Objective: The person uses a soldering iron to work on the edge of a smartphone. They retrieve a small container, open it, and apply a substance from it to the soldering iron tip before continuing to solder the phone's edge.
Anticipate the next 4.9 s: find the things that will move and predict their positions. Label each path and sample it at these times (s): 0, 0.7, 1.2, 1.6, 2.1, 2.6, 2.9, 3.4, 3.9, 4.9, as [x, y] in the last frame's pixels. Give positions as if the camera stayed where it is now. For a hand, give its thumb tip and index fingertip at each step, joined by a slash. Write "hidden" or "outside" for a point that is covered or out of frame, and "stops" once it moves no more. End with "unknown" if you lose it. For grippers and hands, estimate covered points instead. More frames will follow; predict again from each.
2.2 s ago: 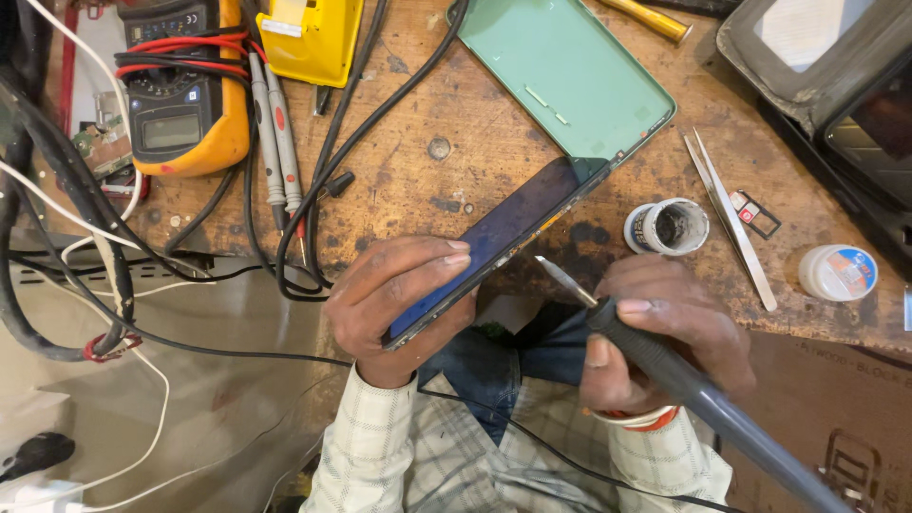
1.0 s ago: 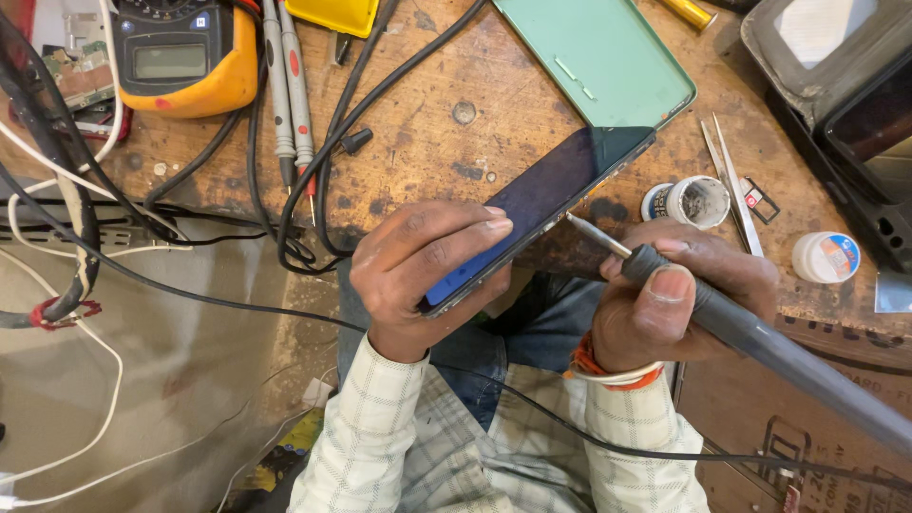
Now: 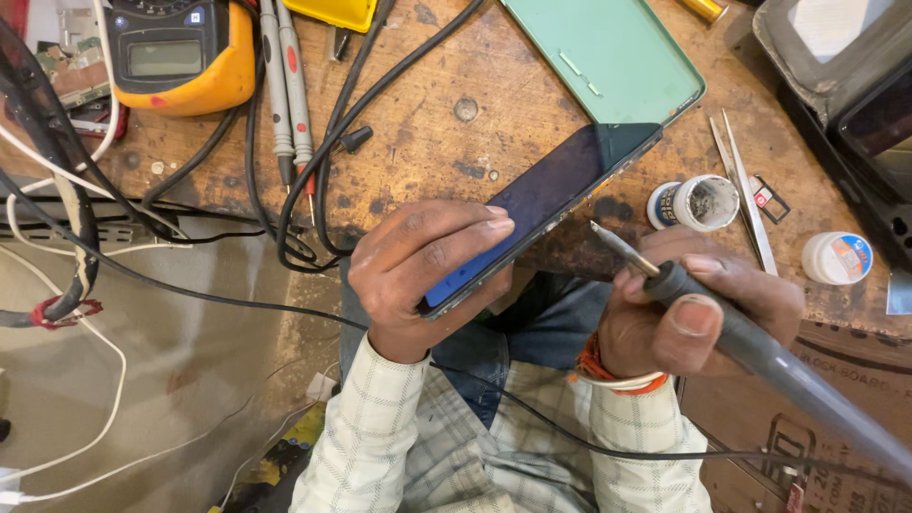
left hand: [510, 256]/[501, 225] [506, 252]/[496, 221] [507, 256]/[494, 221] [507, 256]/[494, 221] [509, 259]/[496, 221] [509, 256]/[496, 221] [511, 256]/[497, 222] [514, 260]/[497, 225] [517, 289]/[495, 246] [510, 286]/[489, 244]
right hand: [702, 306]/[721, 264] [609, 285]/[640, 261] [603, 287]/[635, 263] [598, 294]/[634, 267] [600, 298]/[636, 267] [600, 300]/[637, 273] [594, 304]/[635, 269] [615, 314]/[650, 280] [623, 326]/[652, 293] [618, 322]/[637, 287]

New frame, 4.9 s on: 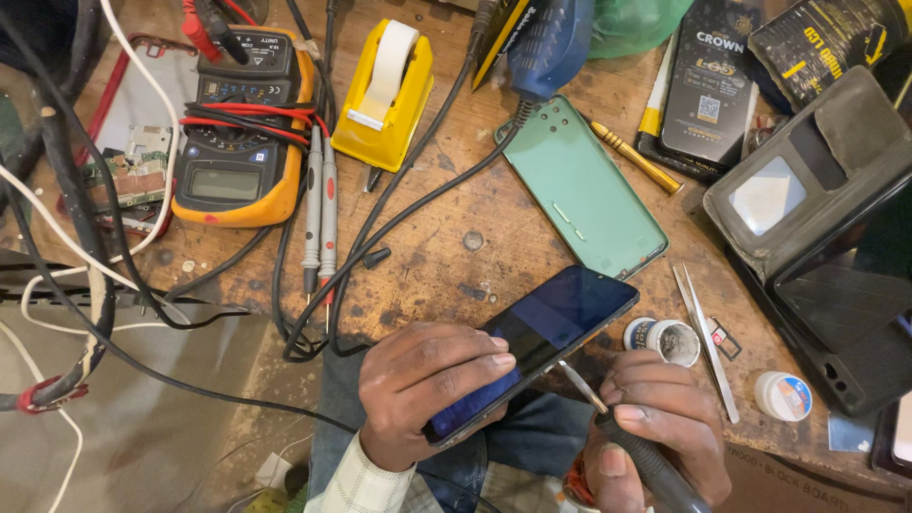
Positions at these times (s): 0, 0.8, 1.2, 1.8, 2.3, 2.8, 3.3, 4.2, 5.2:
metal tweezers: [708, 343] [708, 343] [708, 343] [708, 343] [708, 343] [708, 343] [730, 364] [704, 481] [612, 422]
left hand: [521, 395]/[507, 358] [518, 396]/[508, 357] [518, 393]/[508, 356] [518, 392]/[507, 354] [513, 389]/[508, 357] [510, 393]/[505, 365] [508, 385]/[507, 369] [510, 392]/[509, 379] [505, 389]/[502, 375]
right hand: [615, 440]/[630, 408] [608, 439]/[629, 406] [623, 436]/[643, 406] [634, 458]/[665, 424] [567, 438]/[626, 447] [555, 504]/outside [778, 431]/[813, 468] [681, 500]/outside [608, 456]/[680, 502]

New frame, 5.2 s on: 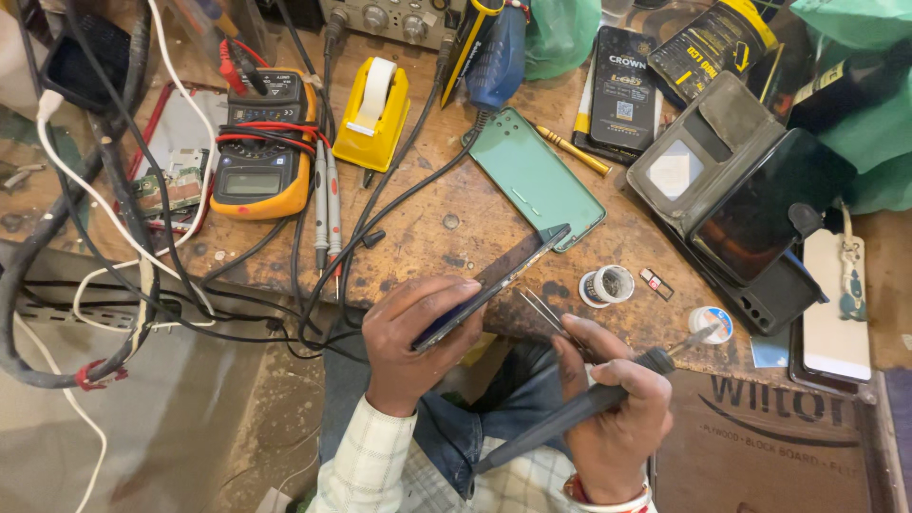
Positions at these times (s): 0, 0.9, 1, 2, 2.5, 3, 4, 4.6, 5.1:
metal tweezers: [561, 326] [645, 289] [644, 291] [567, 312] [553, 307] [561, 309] [563, 307] [557, 309] [572, 310]
right hand: [562, 352]/[613, 366] [685, 317]/[681, 299] [687, 319]/[679, 304] [588, 333]/[634, 345] [571, 326]/[614, 335] [572, 327]/[623, 339] [569, 325]/[620, 341] [562, 328]/[614, 342] [582, 338]/[636, 353]

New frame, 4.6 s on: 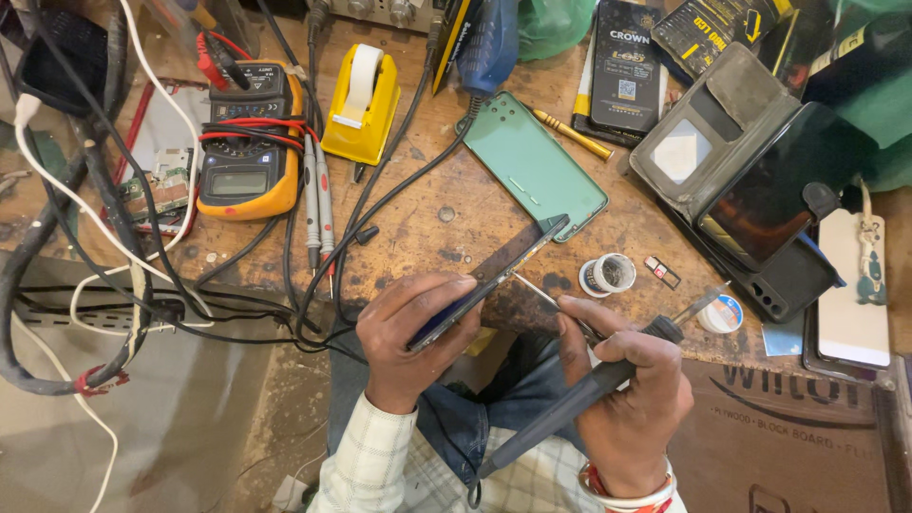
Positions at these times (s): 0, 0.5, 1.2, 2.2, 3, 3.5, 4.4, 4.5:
metal tweezers: [557, 305] [573, 306] [665, 290] stops
right hand: [563, 325]/[617, 341] [584, 335]/[641, 352] [642, 347]/[700, 307] [595, 315]/[608, 285] [573, 309]/[585, 282] stops

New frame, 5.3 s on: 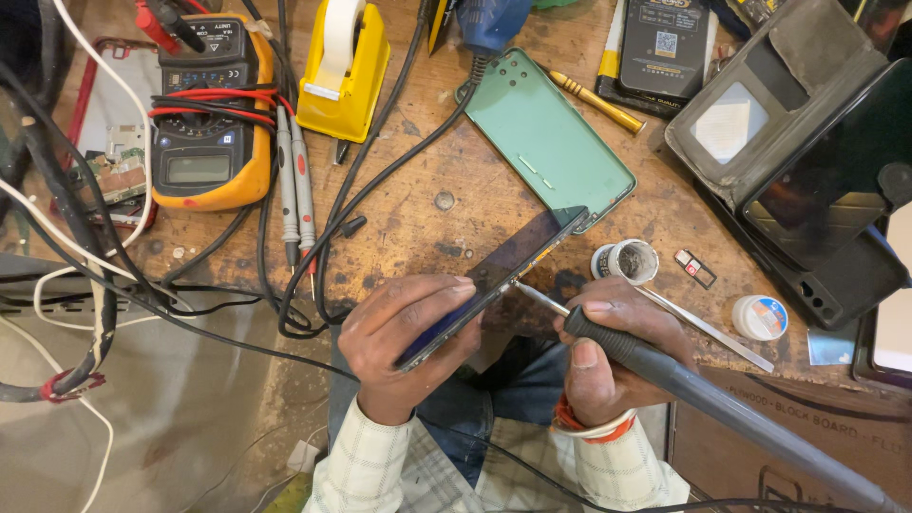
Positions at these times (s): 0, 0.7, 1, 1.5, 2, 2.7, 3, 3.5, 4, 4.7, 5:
metal tweezers: [701, 325] [701, 325] [712, 329] [723, 346] [623, 298] [611, 295] [611, 306] [605, 301] [603, 291] [711, 290] [664, 268]
right hand: [587, 339]/[609, 302] [678, 367]/[718, 341] [747, 328]/[790, 355] [705, 349]/[773, 379] [625, 322]/[718, 342] [605, 317]/[694, 340] [606, 338]/[705, 359] [607, 324]/[694, 347] [601, 313]/[682, 344] [708, 308]/[763, 349] [667, 289]/[702, 304]

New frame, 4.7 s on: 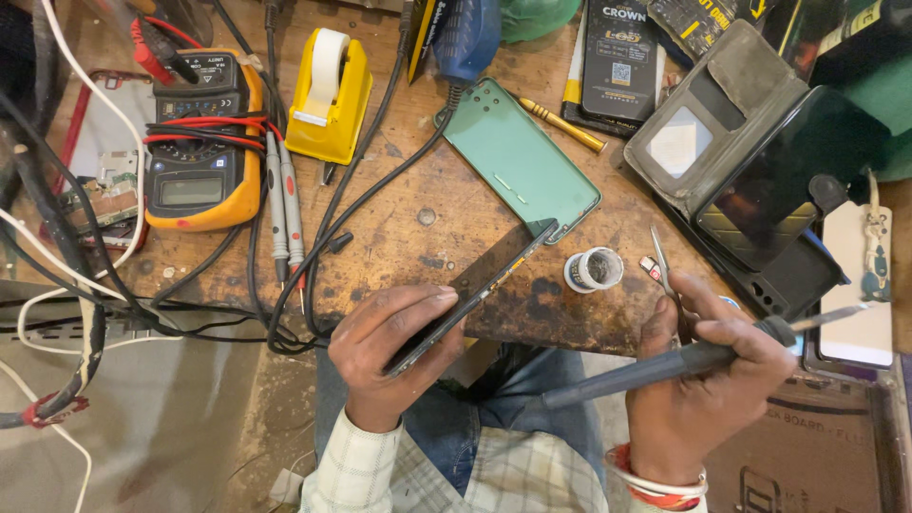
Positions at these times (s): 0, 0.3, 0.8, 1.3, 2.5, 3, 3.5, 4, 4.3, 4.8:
metal tweezers: [668, 285] [628, 268] [633, 278] stops
right hand: [664, 300]/[711, 333] [630, 286]/[660, 297] [586, 338]/[628, 308] [591, 331]/[626, 309] [582, 328]/[608, 300] [577, 325]/[604, 300] [581, 326]/[613, 304] [568, 319]/[603, 296] stops

